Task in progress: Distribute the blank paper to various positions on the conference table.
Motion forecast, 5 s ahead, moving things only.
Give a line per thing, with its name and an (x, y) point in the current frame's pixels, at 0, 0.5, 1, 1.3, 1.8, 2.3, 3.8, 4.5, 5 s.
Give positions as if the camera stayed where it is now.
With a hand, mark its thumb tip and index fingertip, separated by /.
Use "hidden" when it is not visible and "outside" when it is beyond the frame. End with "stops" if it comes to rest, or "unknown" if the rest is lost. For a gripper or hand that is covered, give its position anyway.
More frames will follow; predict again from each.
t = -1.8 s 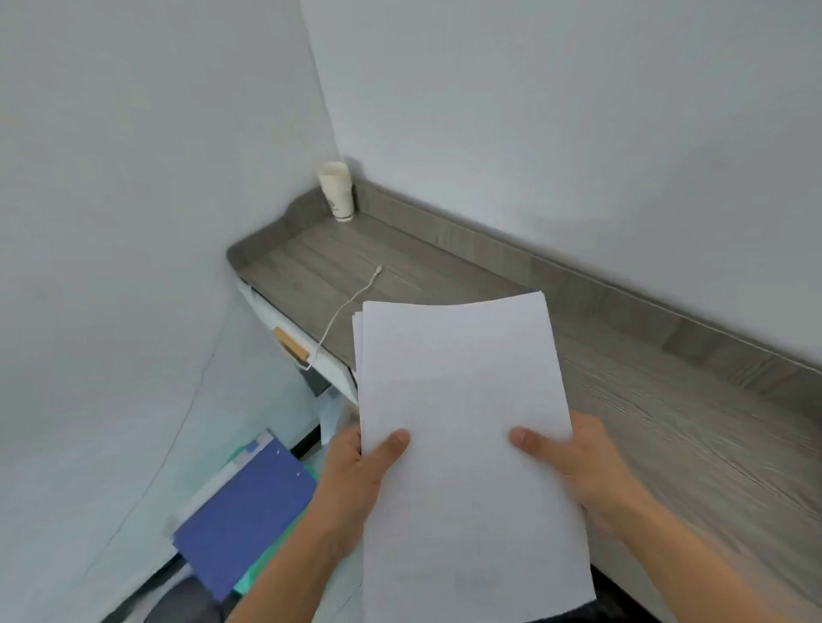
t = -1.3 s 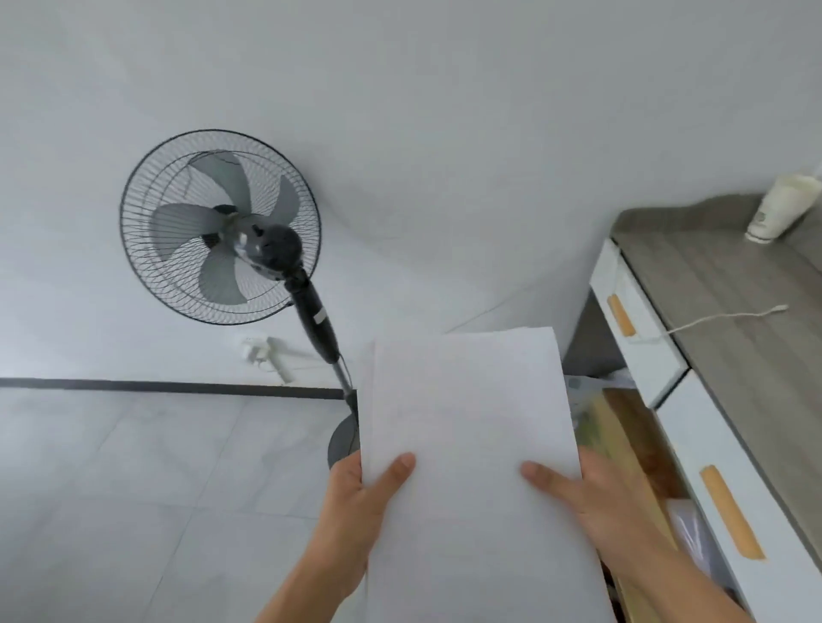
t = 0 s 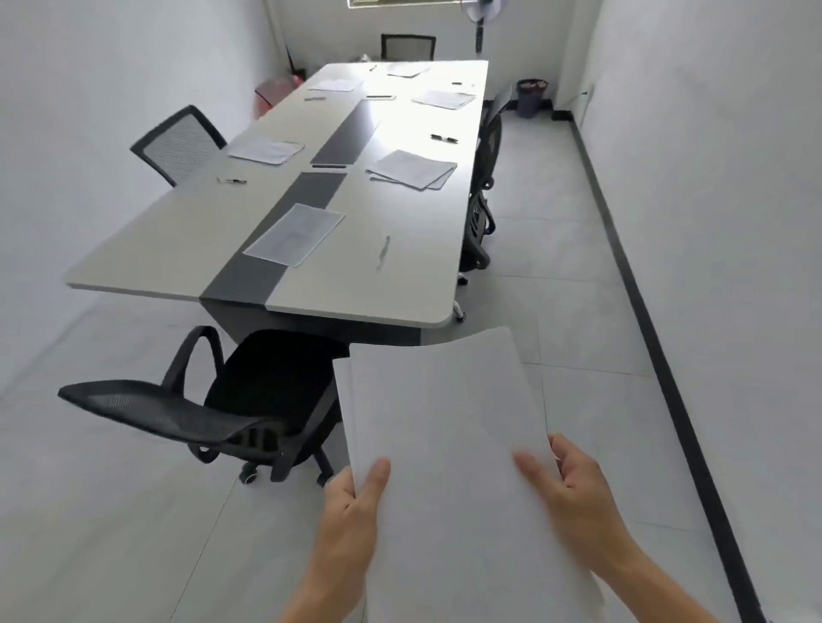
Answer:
stack of blank white paper: (456, 482) (382, 287) (365, 223) (340, 223) (263, 228) (286, 210) (586, 152) (566, 99) (486, 96)
left hand: (390, 460)/(408, 460) (335, 271)/(345, 273) (324, 208)/(334, 220) (289, 210)/(304, 217) (242, 213)/(254, 223) (274, 196)/(287, 205) (550, 129)/(555, 149) (541, 87)/(544, 95) (481, 83)/(472, 96)
right hand: (519, 454)/(516, 454) (433, 270)/(431, 275) (400, 207)/(394, 210) (371, 211)/(373, 216) (374, 234)/(376, 234) (368, 236)/(372, 241) (624, 142)/(615, 156) (584, 93)/(580, 98) (505, 94)/(506, 95)

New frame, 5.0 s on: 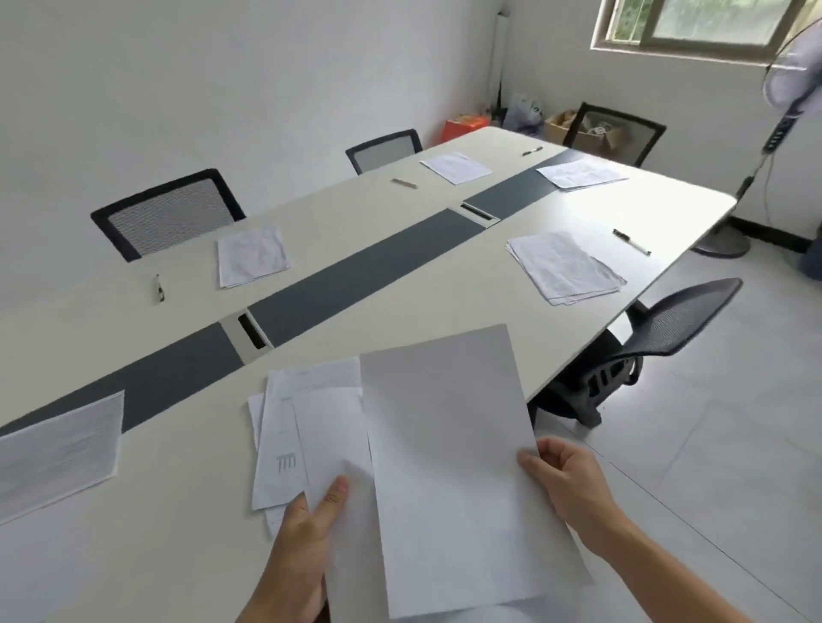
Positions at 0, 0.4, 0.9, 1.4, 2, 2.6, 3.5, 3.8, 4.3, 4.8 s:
stack of blank white paper: (353, 514) (356, 458) (384, 421) (417, 394) (645, 387) outside outside outside (697, 208) (673, 215)
creased blank white sheet: (465, 469) (440, 365) (424, 367) (419, 355) stops
blank white sheet: hidden hidden hidden hidden hidden hidden hidden hidden (657, 200) (621, 233)
left hand: (349, 475)/(354, 461) (303, 440)/(317, 435) (335, 418)/(336, 418) (376, 376)/(378, 376) (608, 334)/(602, 346) (792, 291)/(786, 306) outside (801, 171)/(791, 182) (688, 205)/(690, 206) (662, 213)/(662, 213)
right hand: (520, 458)/(515, 465) (478, 347)/(475, 354) (444, 343)/(448, 340) (462, 352)/(462, 360) (698, 372)/(690, 377) outside outside outside (673, 190)/(681, 189) (639, 211)/(633, 207)

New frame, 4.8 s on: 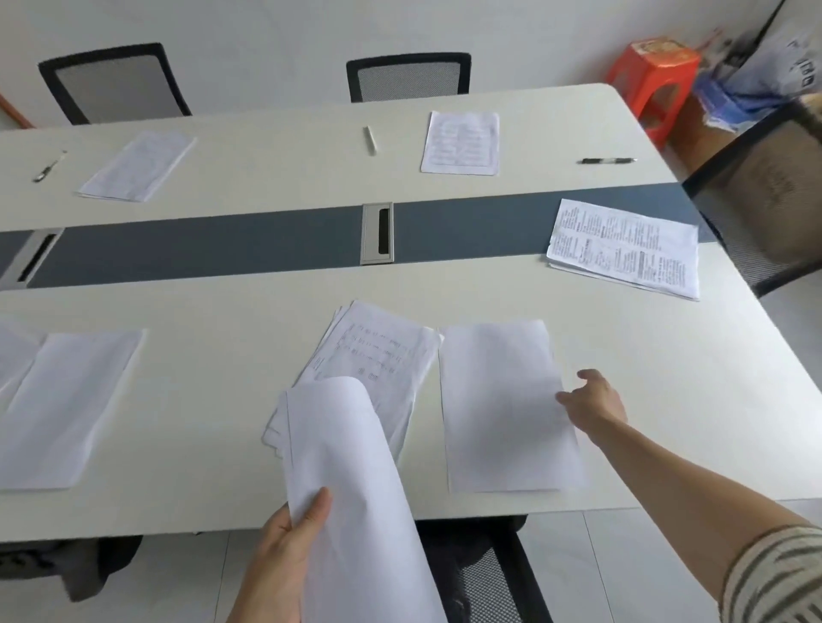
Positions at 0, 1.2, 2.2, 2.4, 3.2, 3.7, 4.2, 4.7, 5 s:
stack of blank white paper: (357, 507) outside outside outside outside outside outside outside outside
blank white sheet: (506, 405) (511, 378) stops
blank white sheet: hidden hidden hidden hidden (779, 128) (600, 192) (608, 186) (591, 179) (591, 179)
left hand: (334, 488)/(347, 486) outside outside outside outside outside outside outside outside
right hand: (562, 394)/(580, 375) outside outside outside outside (650, 130)/(666, 128) (676, 110)/(661, 116) outside outside/(793, 11)

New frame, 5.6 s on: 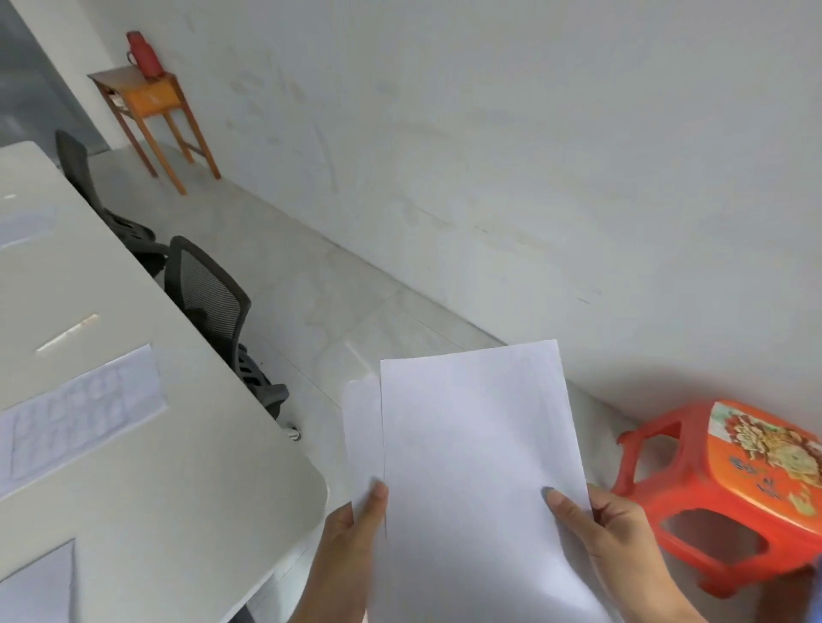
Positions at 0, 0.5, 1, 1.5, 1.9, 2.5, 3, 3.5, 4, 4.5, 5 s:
stack of blank white paper: (475, 495) (396, 264) (305, 200) (174, 253) (87, 267) (72, 264) (74, 183) (134, 110) (141, 103) (103, 87) (72, 99)
blank white sheet: hidden hidden hidden (200, 221) (103, 266) (96, 312) (96, 256) (96, 256) hidden hidden hidden
left hand: (392, 480)/(420, 500) (349, 295)/(363, 291) (274, 233)/(285, 219) (164, 271)/(179, 272) (82, 292)/(102, 291) (79, 293)/(91, 291) (76, 202)/(90, 203) (137, 114)/(149, 139) (125, 110)/(131, 118) (83, 104)/(94, 106) (68, 109)/(74, 109)
right hand: (539, 492)/(541, 511) (451, 275)/(453, 293) (351, 220)/(353, 222) (224, 206)/(237, 192) (113, 248)/(121, 230) (84, 283)/(78, 284) (127, 205)/(135, 227) (171, 127)/(178, 166) (165, 117)/(165, 129) (127, 96)/(131, 100) (82, 97)/(93, 100)

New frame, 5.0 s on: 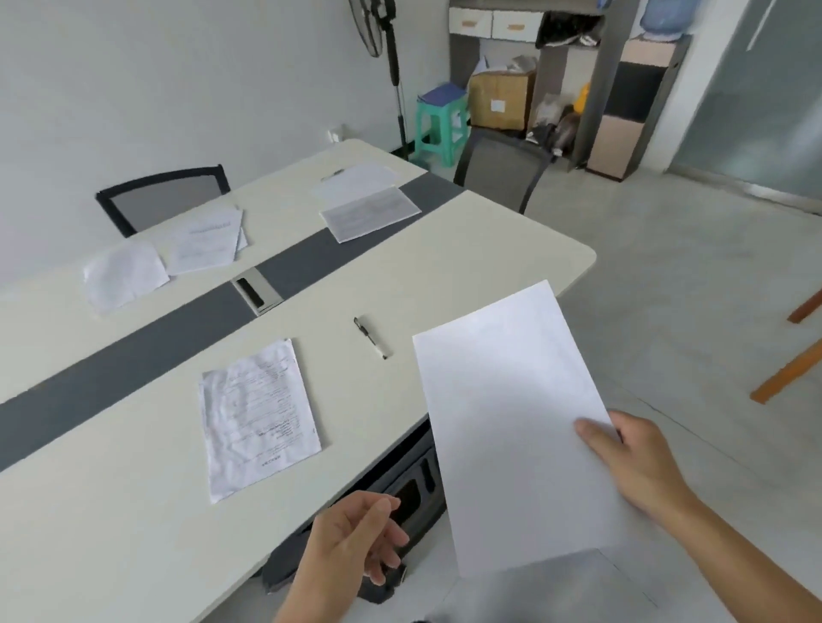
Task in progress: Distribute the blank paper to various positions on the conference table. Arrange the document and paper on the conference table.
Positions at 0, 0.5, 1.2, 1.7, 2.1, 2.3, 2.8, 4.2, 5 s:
stack of blank white paper: (520, 430) (380, 347) (339, 367) (335, 361) (349, 347) stops
black and white pen: (370, 338) hidden hidden (359, 329) (392, 312) (364, 316) (357, 353) (355, 345) (355, 345)
wrinkled printed document: (258, 417) (258, 417) (258, 417) (258, 417) (258, 417) (258, 417) (258, 417) (262, 401) (235, 369)
left hand: (385, 504)/(401, 513) (275, 470)/(295, 472) (253, 444)/(270, 446) (348, 414)/(337, 392) (360, 406)/(350, 382) (369, 395)/(361, 372) (367, 396)/(351, 379) (238, 439)/(205, 448) (209, 397)/(193, 386)
right hand: (577, 424)/(592, 450) (409, 328)/(424, 341) (369, 355)/(383, 352) (371, 339)/(372, 349) (391, 312)/(387, 312) (365, 315)/(361, 311) (358, 356)/(360, 348) (270, 382)/(265, 379) (256, 373)/(246, 355)

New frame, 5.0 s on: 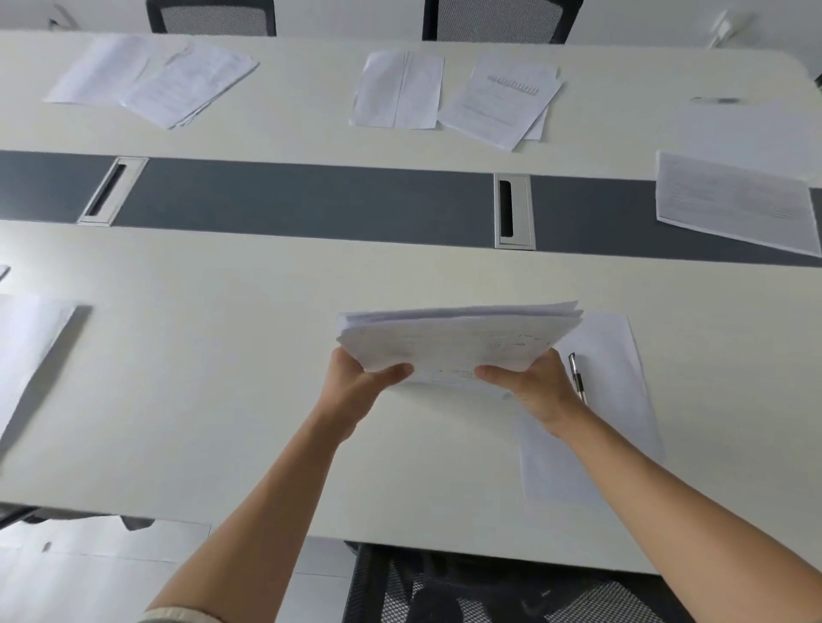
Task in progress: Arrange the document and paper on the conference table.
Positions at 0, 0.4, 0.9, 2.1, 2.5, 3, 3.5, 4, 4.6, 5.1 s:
stack of blank white paper: (593, 409) (593, 409) (593, 409) (584, 390) (588, 392) (596, 393) (596, 393) (596, 393) hidden hidden
wrinkled printed document: (456, 340) (437, 370) (432, 387) (450, 375) (451, 375) (452, 378) (452, 378) (452, 378) hidden hidden
left hand: (411, 365)/(404, 335) (393, 369)/(395, 365) (406, 496)/(392, 423) (407, 457)/(412, 399) (407, 457)/(410, 401) (405, 457)/(408, 403) (408, 528)/(410, 510) outside outside outside
right hand: (477, 371)/(483, 342) (472, 373)/(473, 363) (463, 443)/(492, 381) (546, 458)/(566, 399) (553, 462)/(573, 403) (561, 463)/(579, 405) (573, 515)/(566, 499) outside outside outside

